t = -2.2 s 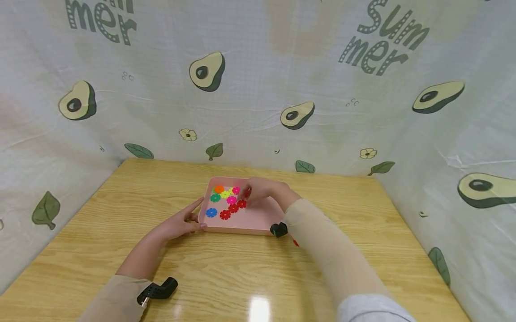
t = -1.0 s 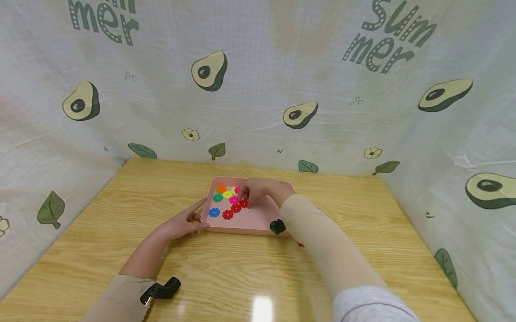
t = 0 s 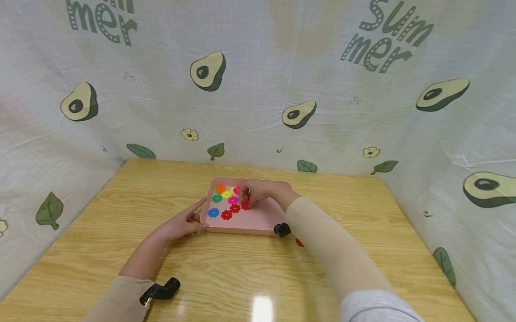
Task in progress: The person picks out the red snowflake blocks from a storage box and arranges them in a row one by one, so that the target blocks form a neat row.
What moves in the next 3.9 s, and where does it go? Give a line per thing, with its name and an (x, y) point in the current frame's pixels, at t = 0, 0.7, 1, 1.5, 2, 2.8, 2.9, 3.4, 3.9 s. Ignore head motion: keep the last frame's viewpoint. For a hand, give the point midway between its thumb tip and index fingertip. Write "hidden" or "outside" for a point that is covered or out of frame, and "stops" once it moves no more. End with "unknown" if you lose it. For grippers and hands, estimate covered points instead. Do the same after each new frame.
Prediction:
red snowflake block: (246, 205) (262, 211) (273, 214) (296, 218) (317, 227) (346, 241) (348, 242) (352, 245) (352, 246)
right hand: (245, 207) (263, 212) (275, 214) (299, 219) (321, 229) (349, 243) (351, 244) (354, 248) (353, 248)

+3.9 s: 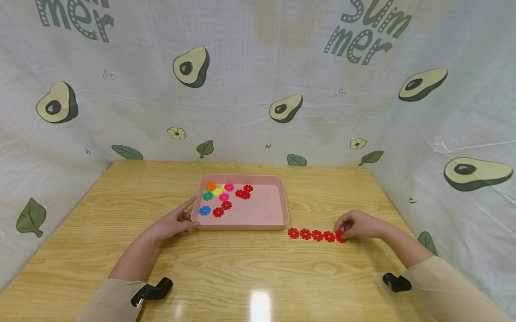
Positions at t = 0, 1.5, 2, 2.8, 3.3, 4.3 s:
right hand: (343, 239) (290, 214) (269, 203) (249, 195) (245, 197) (245, 200)

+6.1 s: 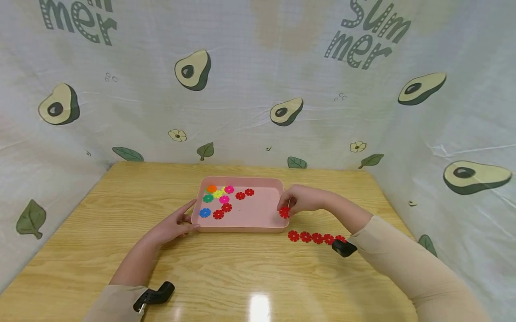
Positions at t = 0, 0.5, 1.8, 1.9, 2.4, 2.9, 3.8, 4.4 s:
red snowflake block: (285, 212) (305, 218) (350, 236) (352, 237) (354, 240) (352, 241) (355, 241) hidden
right hand: (286, 216) (308, 221) (352, 238) (354, 239) (356, 244) (354, 244) (355, 243) (347, 243)

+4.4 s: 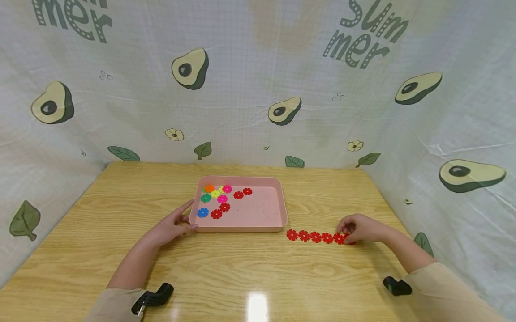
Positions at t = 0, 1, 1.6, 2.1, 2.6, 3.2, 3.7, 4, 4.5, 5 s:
red snowflake block: (248, 191) (248, 191) (248, 191) (248, 191) (246, 192) (247, 197) (253, 200) (262, 200) (288, 202) (315, 208)
right hand: (345, 242) (297, 208) (263, 195) (248, 195) (246, 196) (247, 201) (255, 203) (264, 203) (291, 206) (319, 211)

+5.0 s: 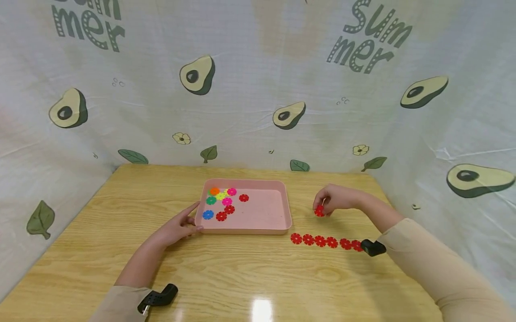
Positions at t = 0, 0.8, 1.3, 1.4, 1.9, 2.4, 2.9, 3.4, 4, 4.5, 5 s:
red snowflake block: (319, 211) (351, 228) (365, 238) (367, 238) (371, 243) (370, 245) stops
right hand: (323, 214) (356, 233) (368, 241) (370, 241) (374, 246) (373, 248) (372, 247) (353, 229) (308, 219) (275, 209) (256, 201)

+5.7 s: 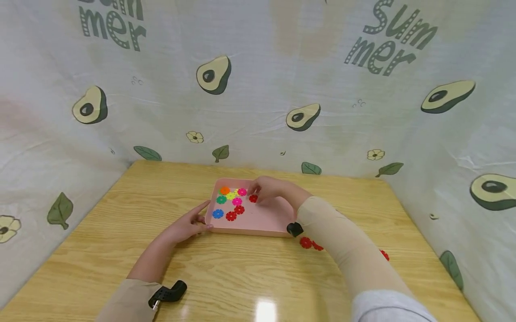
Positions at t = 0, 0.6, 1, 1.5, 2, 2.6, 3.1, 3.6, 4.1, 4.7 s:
red snowflake block: (253, 199) (254, 200) (258, 200) (268, 205) (294, 214) (334, 221) (363, 231) (381, 241) (394, 253) (397, 255)
right hand: (252, 201) (254, 203) (257, 205) (269, 210) (296, 220) (337, 226) (364, 236) (383, 245) (398, 255) (399, 256)

